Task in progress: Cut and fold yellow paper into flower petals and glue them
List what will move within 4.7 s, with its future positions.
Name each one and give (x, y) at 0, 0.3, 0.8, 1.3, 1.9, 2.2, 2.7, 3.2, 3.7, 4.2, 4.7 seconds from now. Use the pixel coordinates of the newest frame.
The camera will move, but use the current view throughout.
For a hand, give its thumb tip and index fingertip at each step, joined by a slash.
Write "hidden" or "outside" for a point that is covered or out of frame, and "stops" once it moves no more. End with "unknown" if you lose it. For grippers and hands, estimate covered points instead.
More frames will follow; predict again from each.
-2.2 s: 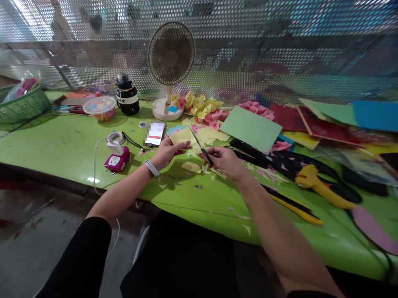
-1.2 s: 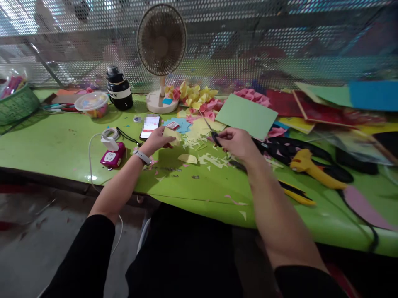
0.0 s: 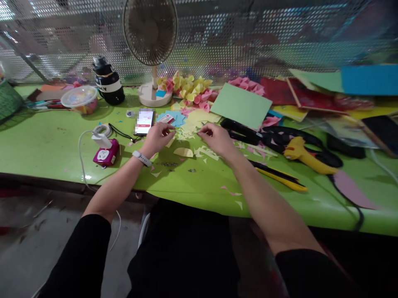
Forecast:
thin yellow paper strip: hidden (187, 133) hidden hidden hidden hidden hidden (188, 141) (198, 128) (190, 133) (189, 135)
left hand: (175, 132)/(175, 132) (186, 133)/(187, 136) (180, 128)/(177, 132) (181, 132)/(180, 136) (181, 134)/(181, 137) (181, 134)/(180, 136) (184, 138)/(184, 141) (192, 146)/(189, 149) (189, 141)/(188, 143) (185, 135)/(185, 135) (187, 139)/(187, 135)
right hand: (197, 134)/(199, 136) (182, 137)/(186, 139) (198, 138)/(200, 133) (201, 136)/(201, 135) (205, 135)/(199, 129) (204, 132)/(198, 129) (195, 130)/(195, 126) (189, 138)/(191, 143) (198, 128)/(199, 135) (192, 137)/(191, 136) (188, 138)/(191, 141)

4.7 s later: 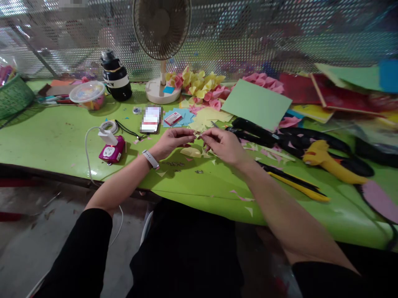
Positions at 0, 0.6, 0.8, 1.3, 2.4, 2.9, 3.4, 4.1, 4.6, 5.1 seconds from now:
right hand: (197, 137)/(199, 141) (196, 139)/(199, 143) (195, 140)/(198, 144) (195, 142)/(198, 148) (196, 140)/(194, 140) (196, 140)/(195, 144) (195, 141)/(193, 143) stops

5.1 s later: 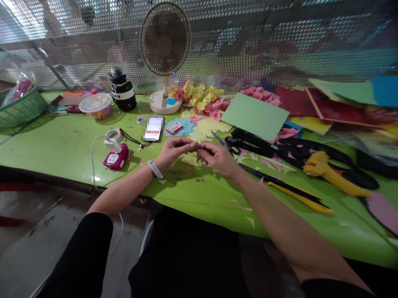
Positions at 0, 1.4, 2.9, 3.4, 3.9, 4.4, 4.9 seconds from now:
thin yellow paper strip: (197, 146) (197, 140) (196, 142) (208, 141) (204, 143) (198, 143) (199, 146)
left hand: (196, 146)/(193, 145) (188, 135)/(187, 141) (194, 139)/(196, 142) (202, 151)/(203, 146) (200, 150)/(200, 151) (193, 143)/(194, 144) (195, 149)/(194, 146)
right hand: (194, 151)/(192, 154) (204, 140)/(204, 142) (195, 149)/(194, 147) (211, 136)/(210, 135) (211, 136)/(209, 136) (201, 147)/(196, 146) (200, 149)/(196, 153)

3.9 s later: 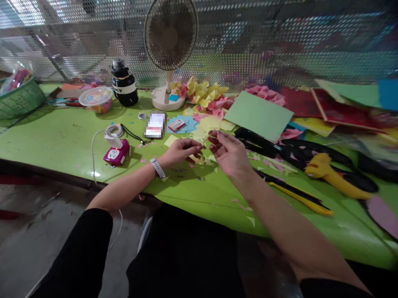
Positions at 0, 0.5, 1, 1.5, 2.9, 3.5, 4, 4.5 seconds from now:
thin yellow paper strip: (207, 141) (200, 140) (202, 143) (201, 145) stops
left hand: (203, 147)/(203, 149) (196, 140)/(197, 141) (198, 146)/(196, 144) stops
right hand: (215, 133)/(212, 134) (204, 144)/(199, 144) (203, 146)/(199, 150) (203, 149)/(195, 151) (197, 150)/(195, 149) (198, 149)/(196, 149) (197, 151)/(194, 149) (198, 147)/(196, 150)

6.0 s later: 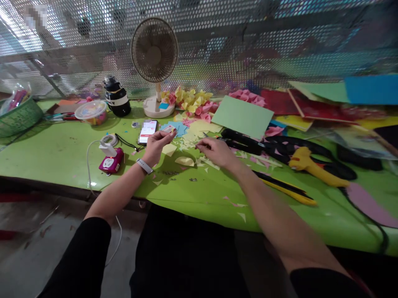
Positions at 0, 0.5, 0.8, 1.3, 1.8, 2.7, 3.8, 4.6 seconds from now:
yellow paper petal piece: (185, 161) (185, 161) (185, 161) (185, 161) (188, 162) (188, 151) stops
thin yellow paper strip: (173, 130) (186, 146) (187, 149) (187, 152) hidden hidden hidden hidden
left hand: (175, 134)/(170, 140) (185, 148)/(180, 147) (188, 151)/(183, 151) (189, 155)/(186, 152) (185, 168)/(182, 160) (186, 155)/(182, 155) (186, 155)/(183, 155) (187, 154)/(188, 150)
right hand: (196, 147)/(196, 151) (197, 148)/(197, 147) (190, 152)/(187, 151) (191, 152)/(188, 153) (192, 154)/(189, 156) (192, 158)/(191, 157) (191, 157)/(190, 158) (190, 160)/(192, 159)

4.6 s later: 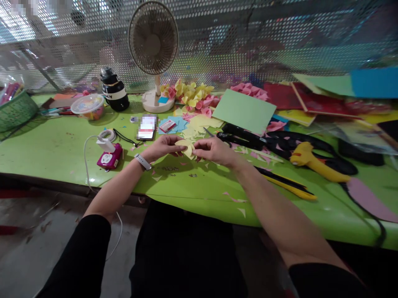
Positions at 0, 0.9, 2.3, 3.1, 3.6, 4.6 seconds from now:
yellow paper petal piece: (187, 148) (188, 148) (186, 152) (191, 139) (192, 141) (190, 134)
left hand: (187, 149)/(188, 145) (189, 150)/(193, 137) (188, 158)/(191, 146) (186, 142)/(185, 139) (186, 143)/(186, 141) (182, 141)/(187, 138)
right hand: (190, 155)/(192, 155) (189, 157)/(188, 154) (189, 159)/(193, 161) (184, 150)/(187, 153) (192, 142)/(195, 144) (189, 143)/(193, 144)

